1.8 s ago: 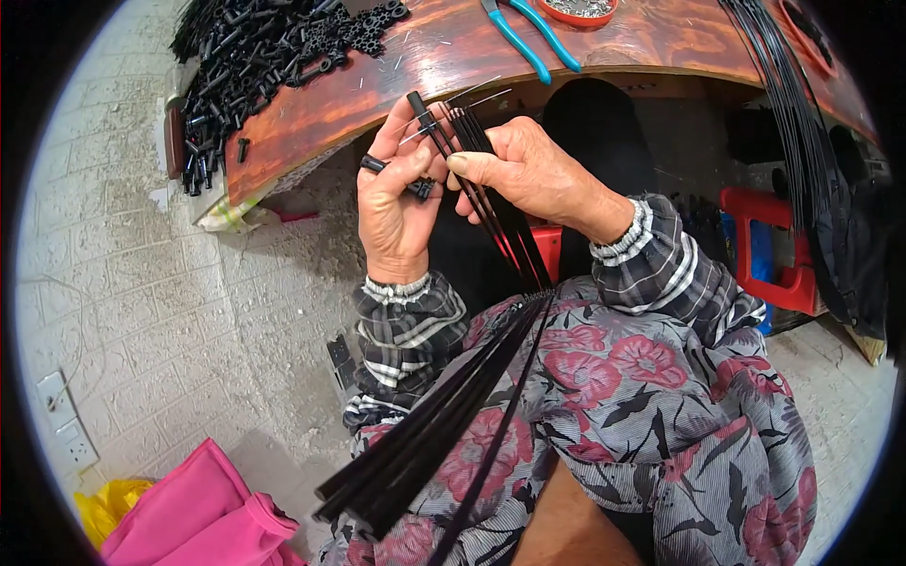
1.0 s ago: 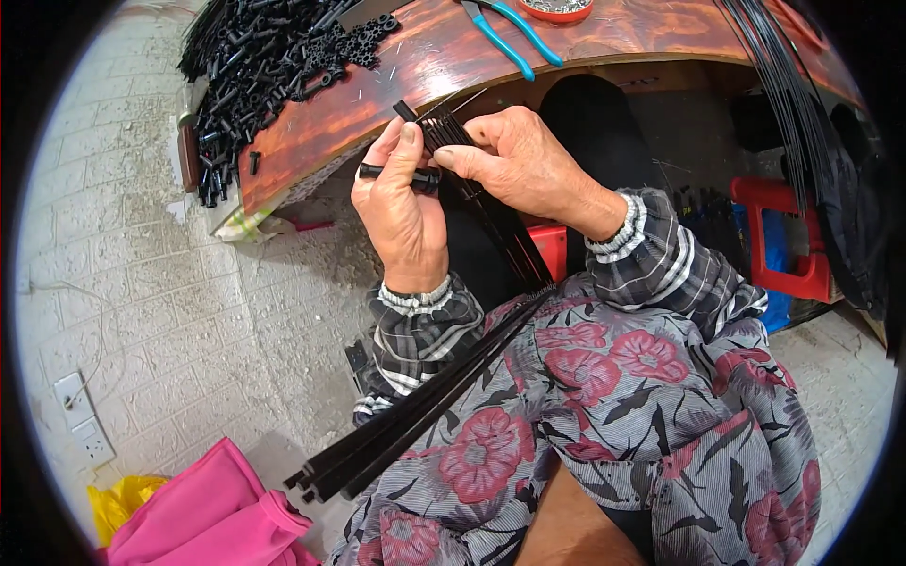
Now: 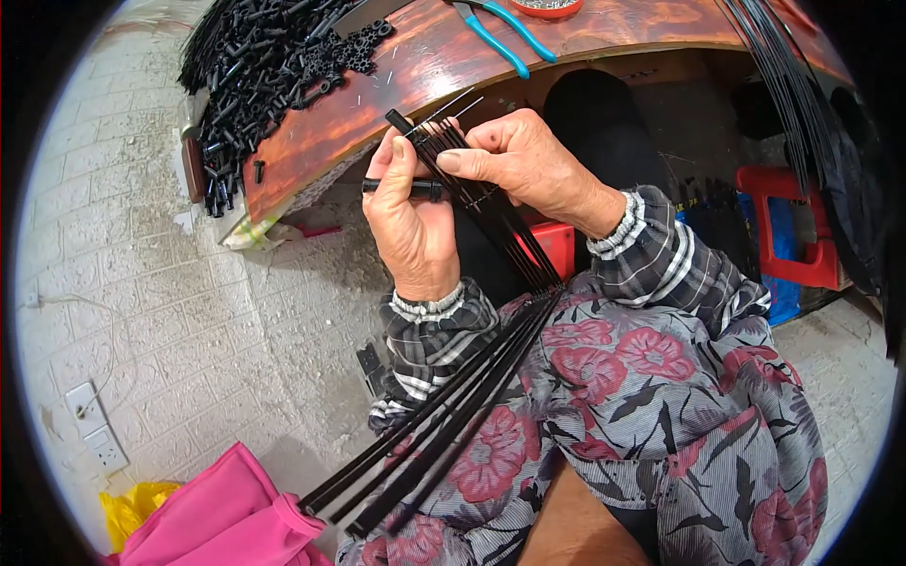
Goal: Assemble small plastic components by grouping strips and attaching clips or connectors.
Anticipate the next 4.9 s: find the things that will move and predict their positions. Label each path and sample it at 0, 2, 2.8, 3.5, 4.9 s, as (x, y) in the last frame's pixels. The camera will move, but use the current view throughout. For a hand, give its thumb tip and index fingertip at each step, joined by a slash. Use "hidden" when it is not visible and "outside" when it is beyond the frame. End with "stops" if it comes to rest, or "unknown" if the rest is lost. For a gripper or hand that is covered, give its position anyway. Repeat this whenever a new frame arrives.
left hand: (403, 161)/(408, 136) (410, 158)/(400, 137) (405, 158)/(396, 134) (401, 165)/(388, 135) (425, 155)/(419, 122)
right hand: (454, 164)/(492, 193) (454, 164)/(496, 192) (451, 158)/(476, 181) (452, 164)/(473, 183) (459, 151)/(434, 137)

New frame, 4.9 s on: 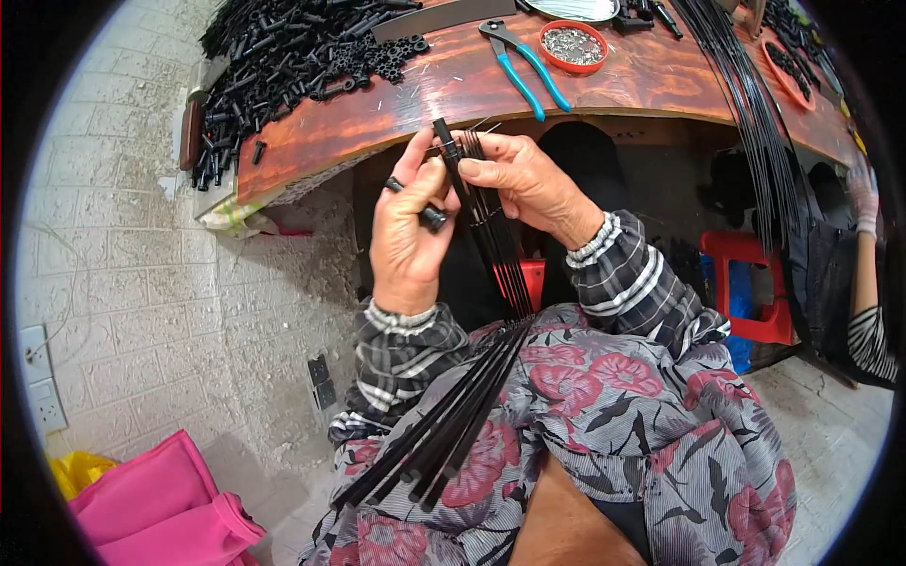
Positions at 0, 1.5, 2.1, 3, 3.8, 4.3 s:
black plastic tube cap: (416, 204) (423, 106) (424, 107) (439, 108) (430, 114) (425, 114)
left hand: (439, 172)/(435, 141) (451, 98)/(451, 105) (437, 106)/(453, 96) (444, 119)/(443, 65) (460, 169)/(432, 75) (452, 163)/(428, 72)
right hand: (473, 175)/(449, 158) (470, 173)/(465, 183) (470, 174)/(468, 189) (478, 164)/(471, 174) (473, 171)/(460, 176) (471, 172)/(458, 175)

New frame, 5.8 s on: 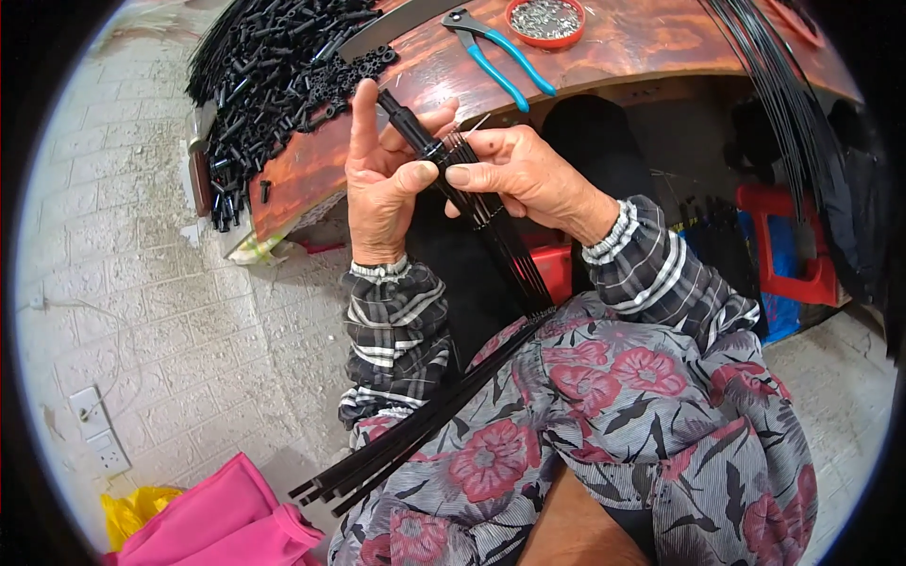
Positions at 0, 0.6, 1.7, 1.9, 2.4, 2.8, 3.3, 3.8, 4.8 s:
black plastic tube cap: (406, 123) (426, 114) (430, 109) (436, 106) (442, 105) (436, 112) (435, 108) (427, 112) (426, 105)
left hand: (446, 177)/(378, 91) (456, 175)/(419, 86) (454, 162)/(425, 85) (461, 163)/(429, 87) (465, 163)/(438, 86) (460, 166)/(435, 92) (451, 164)/(421, 116) (455, 165)/(451, 160) (405, 194)/(384, 166)
right hand: (464, 187)/(446, 179) (474, 162)/(462, 167) (482, 155)/(462, 158) (485, 154)/(468, 158) (492, 157)/(470, 160) (490, 159)/(471, 163) (488, 156)/(471, 160) (479, 164)/(463, 162) (479, 157)/(464, 155)

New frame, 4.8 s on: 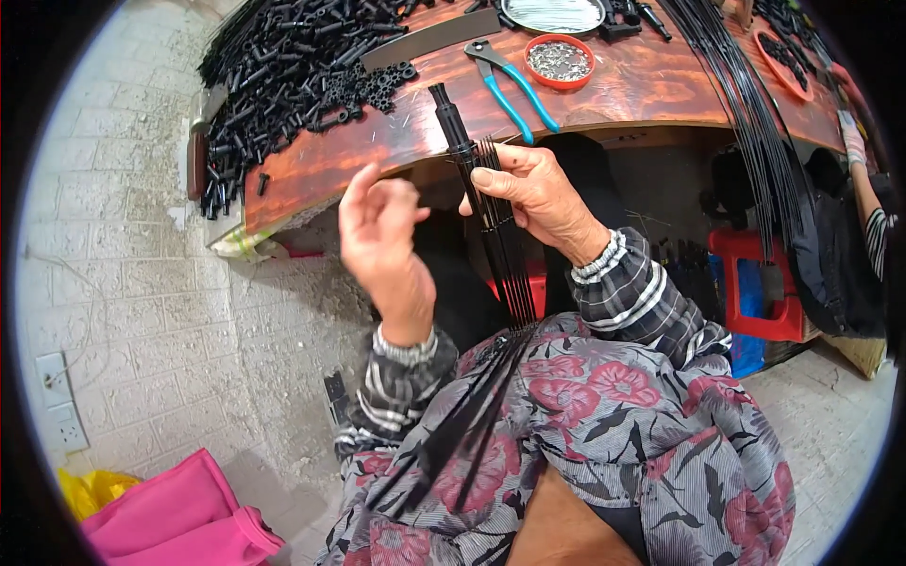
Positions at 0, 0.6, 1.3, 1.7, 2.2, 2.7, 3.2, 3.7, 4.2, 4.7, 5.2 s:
bundle of black umbrella ribs on a shaft: (505, 266) (434, 244) (453, 246) (462, 238) (462, 241) (464, 236) (467, 232) (468, 232) (469, 232) (461, 238) (461, 236)
black plastic tube cap: (450, 125) (381, 139) (384, 150) (397, 141) (399, 144) (404, 138) (410, 134) (407, 136) (409, 141) (396, 141) (402, 137)
left hand: (421, 203)/(400, 174) (411, 194)/(391, 179) (416, 181)/(400, 165) (414, 177)/(404, 156) (413, 179)/(405, 153) (414, 174)/(407, 153) (418, 166)/(416, 153) (417, 172)/(414, 156) (418, 181)/(410, 155) (405, 173)/(412, 163) (425, 170)/(425, 158)
right hand: (491, 180)/(475, 177) (432, 195)/(412, 172) (437, 214)/(449, 197) (452, 206)/(481, 218) (456, 203)/(483, 223) (456, 200)/(493, 221) (460, 203)/(483, 215) (462, 190)/(482, 211) (464, 190)/(482, 216) (439, 196)/(455, 215) (441, 192)/(461, 212)

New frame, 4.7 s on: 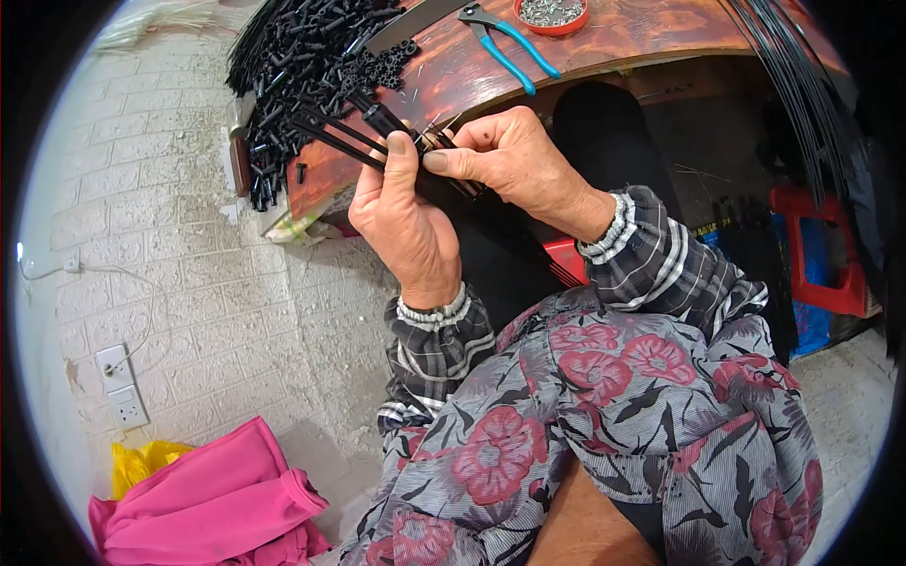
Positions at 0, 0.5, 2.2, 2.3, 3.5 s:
bundle of black umbrella ribs on a shaft: (469, 205) (469, 203) (452, 212) (451, 213) (450, 238)
black plastic tube cap: (386, 123) (392, 117) (368, 135) (368, 136) (361, 165)
left hand: (400, 151)/(408, 140) (419, 144)/(419, 133) (373, 156)/(400, 139) (372, 159)/(398, 141) (361, 193)/(394, 170)
right hand: (439, 166)/(462, 183) (441, 163)/(470, 179) (426, 181)/(437, 175) (424, 182)/(435, 176) (420, 210)/(463, 209)

